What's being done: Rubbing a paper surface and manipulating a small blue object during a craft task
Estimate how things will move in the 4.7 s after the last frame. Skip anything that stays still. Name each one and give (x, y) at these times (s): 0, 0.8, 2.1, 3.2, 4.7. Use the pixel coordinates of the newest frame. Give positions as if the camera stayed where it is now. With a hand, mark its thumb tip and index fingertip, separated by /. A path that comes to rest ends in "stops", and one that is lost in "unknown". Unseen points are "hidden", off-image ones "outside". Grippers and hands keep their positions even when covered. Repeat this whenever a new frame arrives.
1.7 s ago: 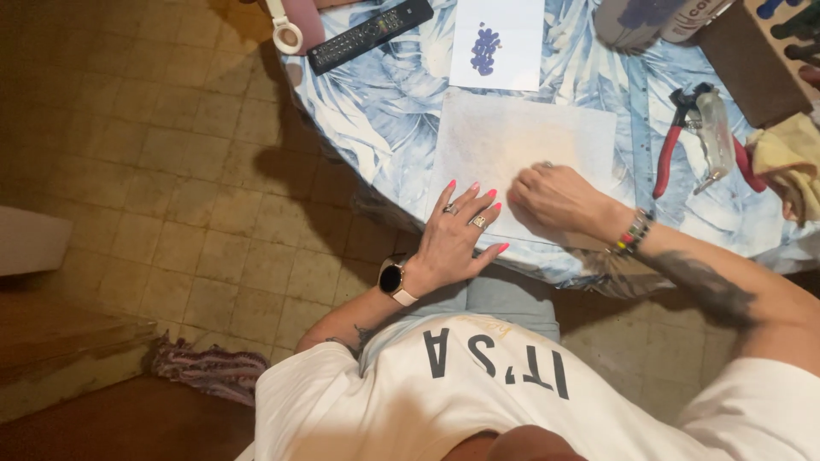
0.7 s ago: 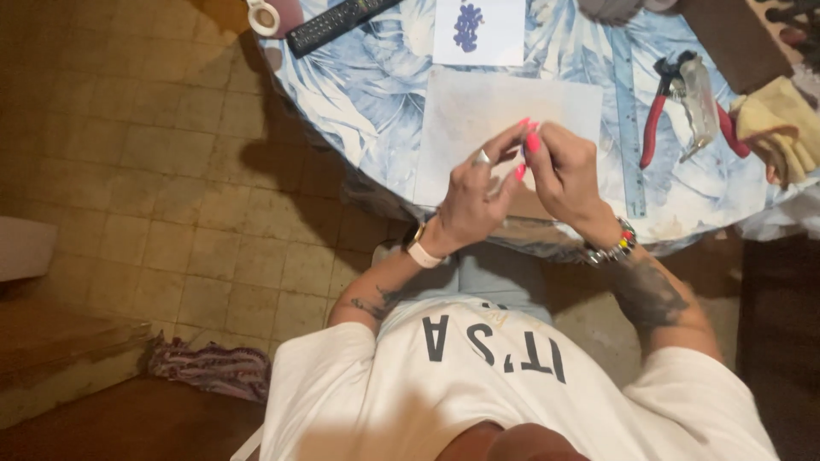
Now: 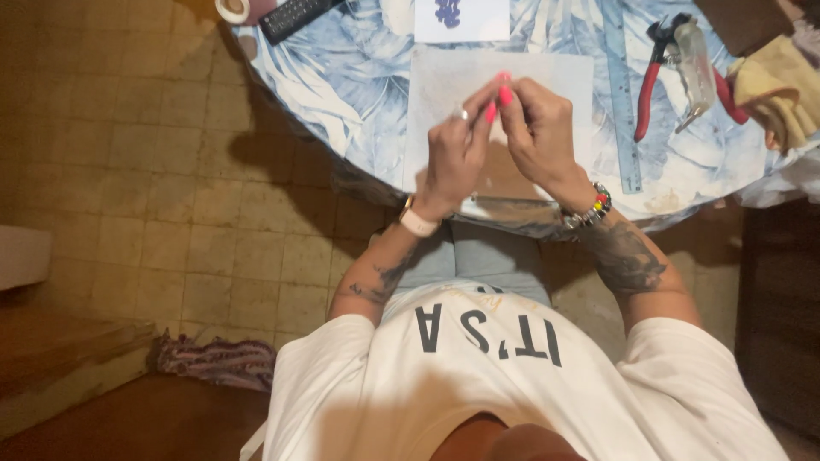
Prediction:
small blue mosaic piece: hidden hidden hidden (486, 97) (488, 114)
left hand: (491, 112)/(498, 76) (436, 207)/(436, 191) (493, 193)/(491, 165) (476, 112)/(493, 100) (487, 130)/(496, 117)
right hand: (503, 90)/(499, 109) (460, 251)/(453, 244) (518, 138)/(521, 129) (481, 107)/(523, 54) (489, 114)/(489, 105)

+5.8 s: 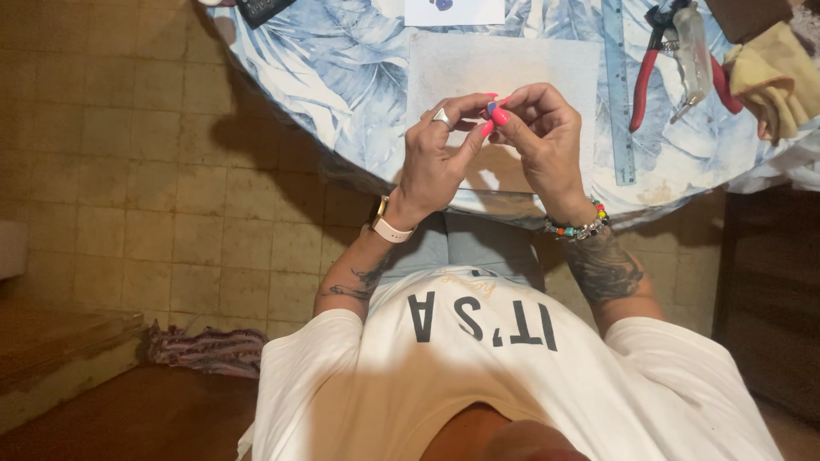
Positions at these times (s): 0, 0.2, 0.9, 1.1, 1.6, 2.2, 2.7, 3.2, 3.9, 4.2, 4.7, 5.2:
small blue mosaic piece: (491, 109) (492, 113) hidden hidden hidden hidden hidden hidden hidden hidden (512, 113) (489, 110)
left hand: (486, 124)/(493, 101) (488, 126)/(494, 106) (482, 135)/(480, 112) (478, 161)/(463, 124) (483, 208)/(472, 160) (488, 218)/(474, 158) (471, 143)/(481, 137) (411, 74)/(384, 59) (490, 54)/(484, 61) (476, 65)/(473, 66) (488, 106)/(513, 74) (481, 128)/(492, 97)
right hand: (496, 111)/(507, 109) (497, 115)/(506, 111) (483, 121)/(474, 125) (486, 115)/(477, 128) (460, 103)/(471, 96) (458, 125)/(467, 117) (529, 121)/(535, 122) (531, 135)/(536, 140) (545, 126)/(549, 137) (523, 121)/(524, 133) (519, 108)/(508, 124) (493, 114)/(484, 124)

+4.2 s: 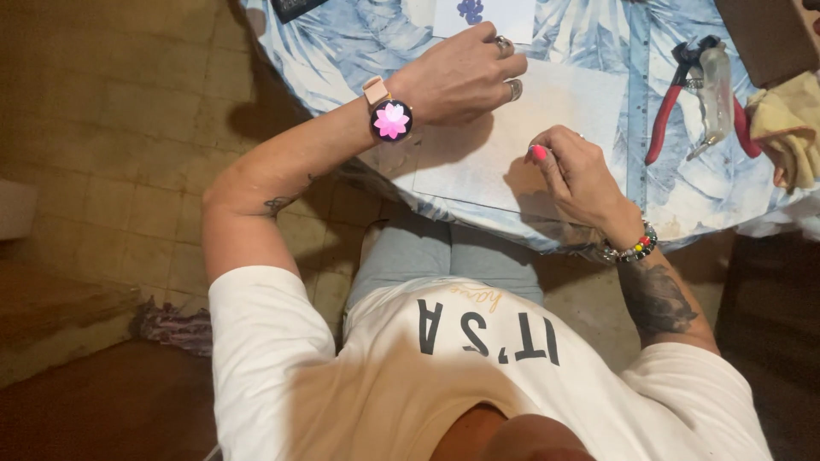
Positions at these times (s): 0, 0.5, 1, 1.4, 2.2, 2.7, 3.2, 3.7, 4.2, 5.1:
small blue mosaic piece: hidden (528, 141) (506, 136) (504, 133) hidden hidden hidden hidden hidden hidden
left hand: (498, 89)/(495, 90) (506, 130)/(534, 103) (497, 153)/(511, 125) (498, 144)/(509, 127) (488, 220)/(486, 174) (491, 232)/(485, 174) stops
right hand: (538, 149)/(538, 160) (536, 137)/(523, 150) (510, 139)/(500, 147) (509, 138)/(497, 149) (489, 115)/(497, 114) (506, 175)/(517, 168) (495, 153)/(504, 149) (501, 160)/(506, 155) (525, 176)/(529, 173) (520, 170)/(519, 165)

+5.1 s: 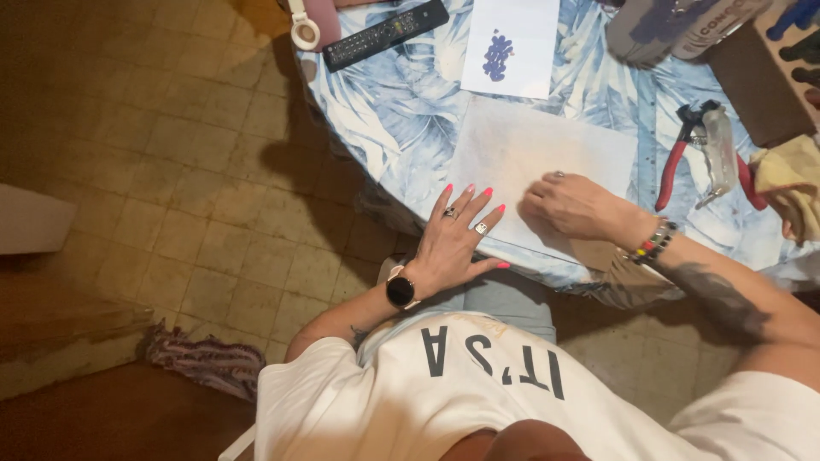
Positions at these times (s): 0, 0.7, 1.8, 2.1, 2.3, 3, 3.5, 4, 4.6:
small blue mosaic piece: hidden (522, 138) hidden hidden hidden (529, 181) (535, 151) (528, 152) (530, 164)
left hand: (505, 265)/(503, 210) (518, 160)/(526, 115) (496, 217)/(492, 186) (502, 222)/(491, 191) (507, 213)/(495, 180) (518, 173)/(535, 164) (526, 158)/(544, 137) (521, 158)/(539, 142) (523, 169)/(534, 156)
right hand: (535, 210)/(534, 205) (531, 138)/(516, 144) (507, 152)/(515, 152) (518, 193)/(521, 189) (559, 198)/(558, 196) (537, 179)/(521, 190) (543, 153)/(525, 159) (535, 155)/(520, 163) (539, 162)/(523, 173)

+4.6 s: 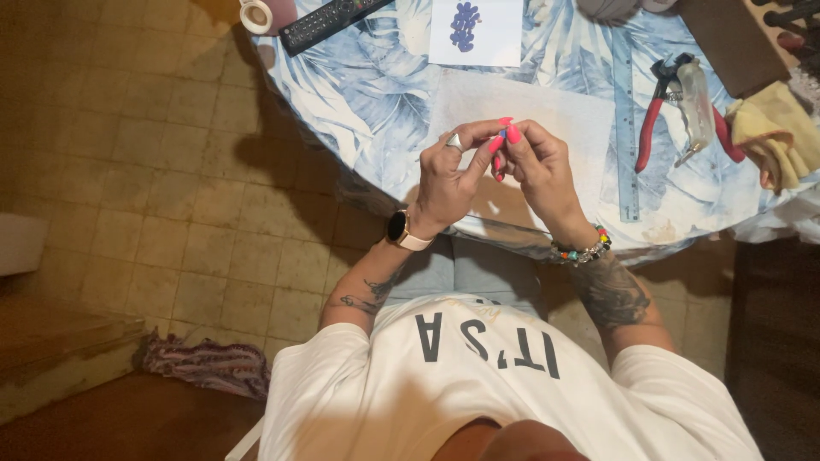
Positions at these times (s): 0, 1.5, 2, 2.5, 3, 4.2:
small blue mosaic piece: (502, 132) (490, 135) (440, 38) hidden hidden (470, 47)
left hand: (495, 138)/(505, 123) (489, 142)/(496, 123) (438, 49)/(441, 35) (442, 44)/(440, 32) (446, 42)/(439, 34) (467, 59)/(467, 33)
right hand: (512, 129)/(497, 143) (503, 124)/(492, 142) (487, 44)/(486, 39) (470, 35)/(469, 27) (470, 35)/(468, 27) (482, 48)/(483, 44)

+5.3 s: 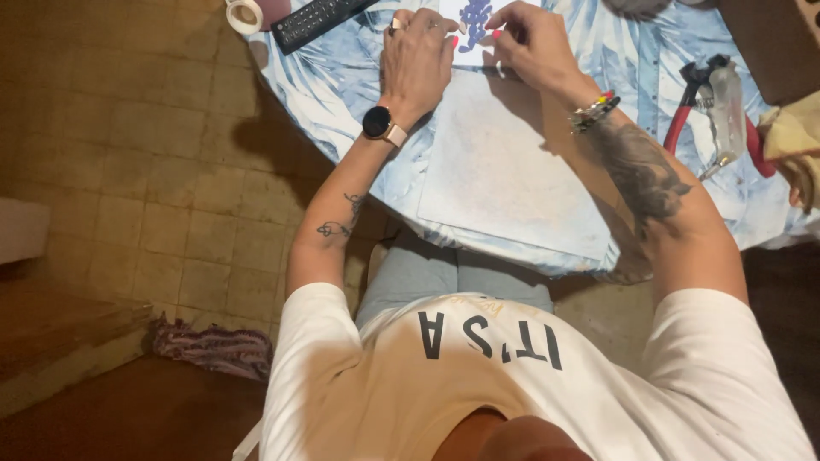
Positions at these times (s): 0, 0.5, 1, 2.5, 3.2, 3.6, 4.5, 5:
small blue mosaic piece: hidden hidden hidden hidden (520, 126) (519, 139) (516, 172) hidden
left hand: (449, 41)/(456, 30) (456, 31)/(448, 30) (456, 32)/(447, 30) (456, 31)/(454, 27) (503, 135)/(509, 97) (525, 196)/(528, 158) (514, 179)/(518, 163) (514, 206)/(517, 175)
right hand: (500, 35)/(491, 32) (490, 31)/(479, 29) (485, 35)/(483, 32) (487, 37)/(483, 35) (510, 130)/(522, 101) (536, 175)/(563, 160) (529, 161)/(535, 162) (524, 183)/(521, 192)

